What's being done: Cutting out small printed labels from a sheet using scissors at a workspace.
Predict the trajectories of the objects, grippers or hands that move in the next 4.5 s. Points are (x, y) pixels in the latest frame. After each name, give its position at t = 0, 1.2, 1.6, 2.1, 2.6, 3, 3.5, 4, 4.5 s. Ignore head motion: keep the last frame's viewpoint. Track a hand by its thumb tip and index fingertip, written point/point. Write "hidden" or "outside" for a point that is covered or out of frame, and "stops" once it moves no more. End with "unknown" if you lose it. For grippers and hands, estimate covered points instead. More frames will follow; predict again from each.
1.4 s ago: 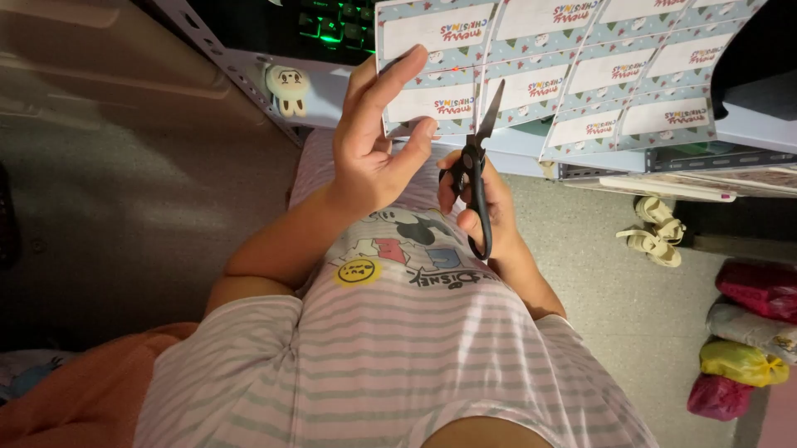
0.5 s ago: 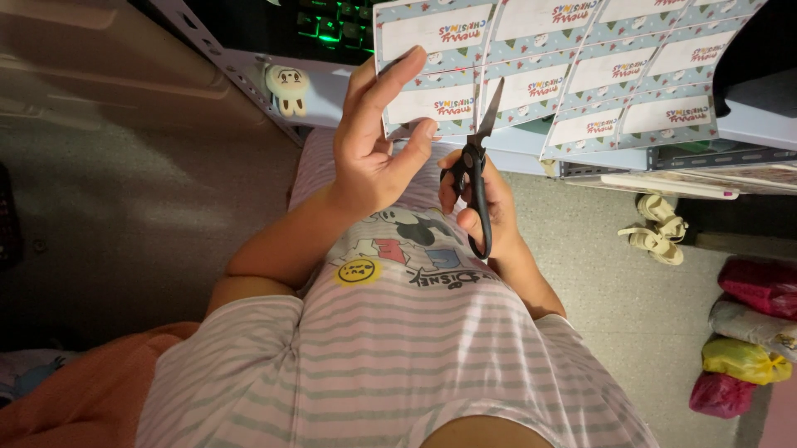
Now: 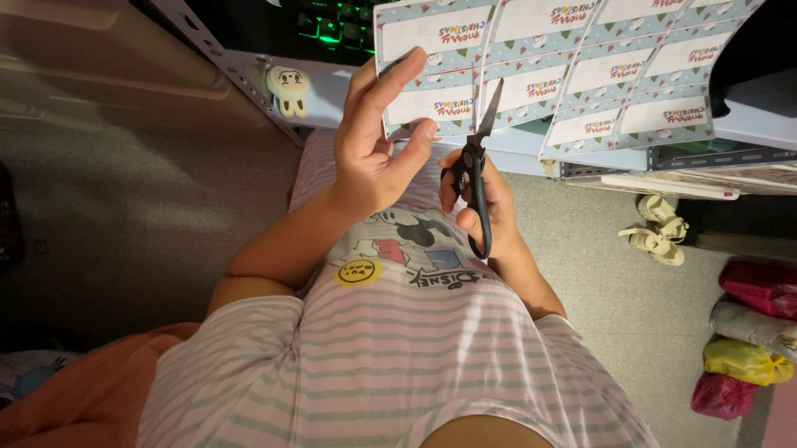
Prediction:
sheet of blue Christmas labels: (567, 70) (565, 71) (564, 73) (567, 71) (568, 75) (570, 75) (584, 72) (583, 85) (580, 79)
left hand: (428, 120)/(412, 62) (425, 119)/(409, 61) (426, 121)/(410, 63) (427, 120)/(412, 60) (428, 125)/(413, 66) (424, 123)/(420, 63) (440, 129)/(422, 62) (441, 132)/(425, 63) (441, 128)/(429, 60)
right hand: (465, 219)/(441, 164) (462, 213)/(442, 167) (462, 213)/(441, 171) (462, 209)/(442, 170) (461, 211)/(443, 174) (454, 210)/(444, 170) (449, 206)/(444, 161) (448, 219)/(435, 174) (458, 221)/(435, 177)

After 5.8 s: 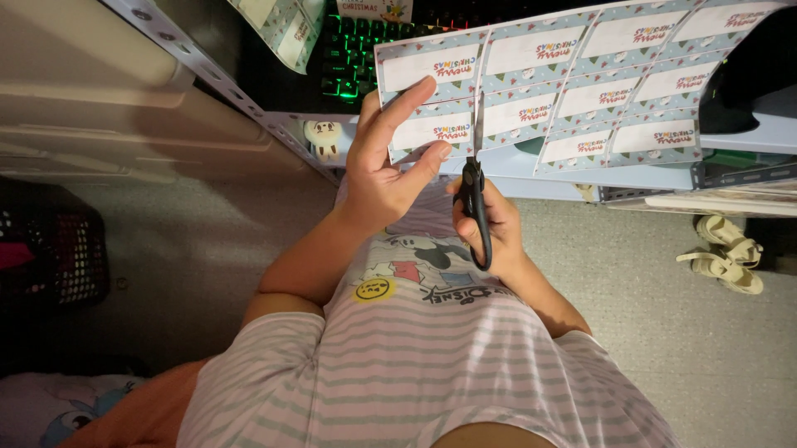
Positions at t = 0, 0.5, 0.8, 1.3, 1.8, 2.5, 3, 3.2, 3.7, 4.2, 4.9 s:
black-handled scissors: (473, 175) (470, 182) (470, 183) (470, 184) (470, 183) (485, 178) (501, 137) (481, 123) (551, 165) (575, 151) (497, 181)
sheet of blue Christmas labels: (563, 88) (564, 100) (563, 99) (562, 99) (560, 94) (481, 47) (454, 51) (431, 48) (439, 62) stops
small Merry Christmas label: hidden hidden hidden hidden (436, 142) (389, 33) (342, 32) (314, 27) (458, 127) (487, 172) (452, 132)
left hand: (443, 143)/(425, 87) (444, 151)/(430, 94) (443, 150)/(429, 95) (442, 152)/(428, 95) (444, 151)/(430, 95) (409, 42)/outside (354, 48)/(323, 3) (328, 52)/outside (442, 133)/(444, 70) (480, 148)/(476, 79) (462, 155)/(457, 124)
right hand: (464, 225)/(450, 191) (460, 230)/(448, 199) (459, 230)/(448, 201) (455, 228)/(447, 202) (457, 225)/(451, 204) (473, 214)/(467, 195) (479, 158)/(478, 153) (460, 149)/(468, 148) (509, 197)/(514, 168) (504, 178)/(537, 151) (474, 232)/(467, 182)

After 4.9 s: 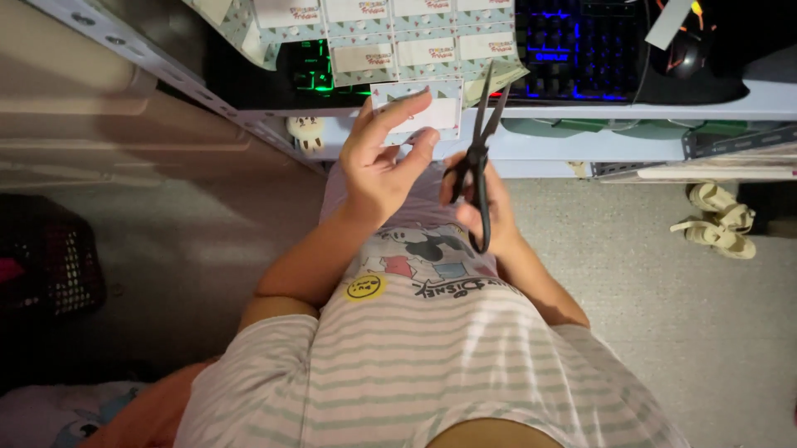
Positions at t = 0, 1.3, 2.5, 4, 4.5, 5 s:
black-handled scissors: (476, 157) (466, 173) stops
right hand: (456, 214)/(446, 161) (451, 228)/(443, 179) stops

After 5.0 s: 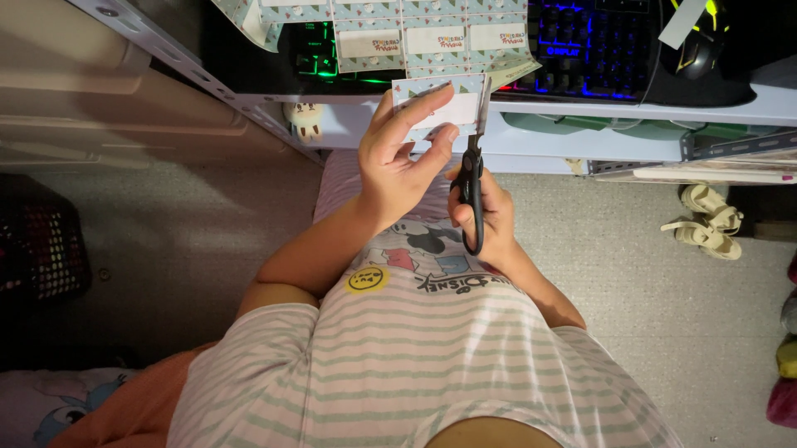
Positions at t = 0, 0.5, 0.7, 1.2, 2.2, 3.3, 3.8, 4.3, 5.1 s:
black-handled scissors: (472, 163) (472, 162) (472, 162) (470, 163) (476, 158) (705, 46) (572, 95) (542, 85) (468, 175)
sheet of blue Christmas labels: (403, 22) (403, 22) (403, 22) (403, 22) (403, 22) hidden (430, 46) (442, 40) (563, 97)
small Merry Christmas label: (438, 107) (437, 107) (437, 107) (437, 108) (440, 111) (606, 10) stops
right hand: (461, 212)/(449, 177) (459, 210)/(449, 179) (458, 208)/(449, 180) (456, 208)/(449, 182) (453, 201)/(449, 180) (677, 38)/(719, 20) (527, 124)/(552, 102) (502, 101)/(539, 83) (462, 223)/(449, 187)

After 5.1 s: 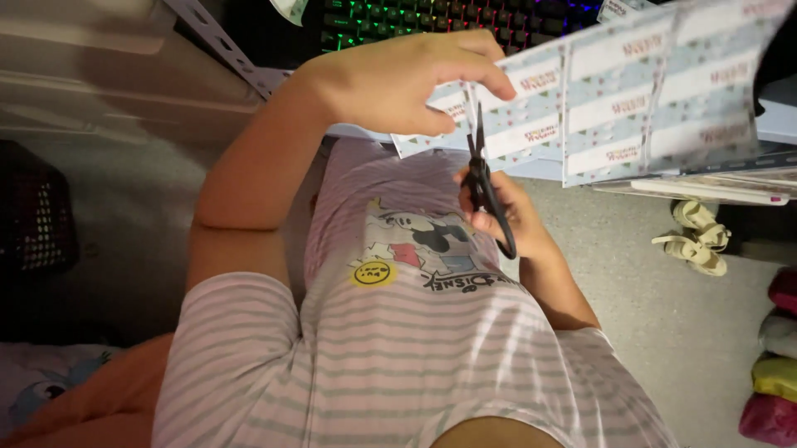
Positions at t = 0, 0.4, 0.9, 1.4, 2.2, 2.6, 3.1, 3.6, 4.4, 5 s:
sheet of blue Christmas labels: (592, 97) (606, 119) (593, 125) (573, 105) stops
left hand: (441, 117)/(508, 102) (456, 125)/(529, 114) (455, 126)/(526, 113) (454, 128)/(526, 114) stops

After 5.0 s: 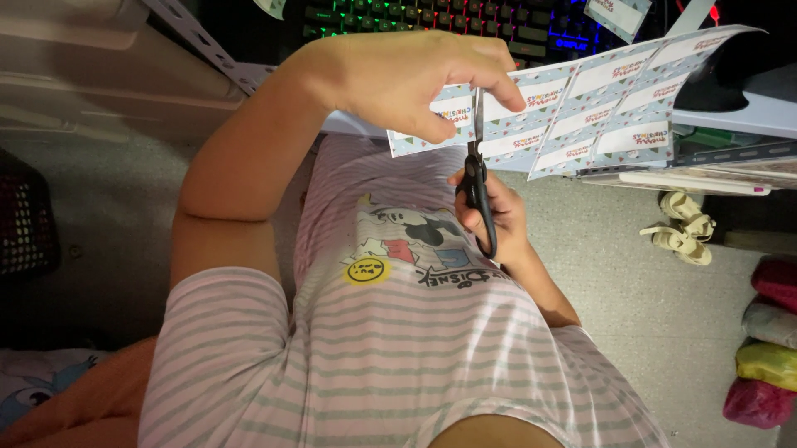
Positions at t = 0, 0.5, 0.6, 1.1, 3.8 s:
sheet of blue Christmas labels: (573, 106) (575, 108) (576, 108) (578, 111) (202, 9)
small Merry Christmas label: hidden hidden hidden (432, 126) outside
left hand: (446, 129)/(519, 114) (443, 130)/(518, 116) (443, 129)/(519, 116) (446, 130)/(519, 116) (258, 22)/outside
right hand: (468, 215)/(453, 181) (466, 216)/(454, 184) (466, 216)/(454, 184) (465, 216)/(455, 186) (452, 217)/(450, 186)

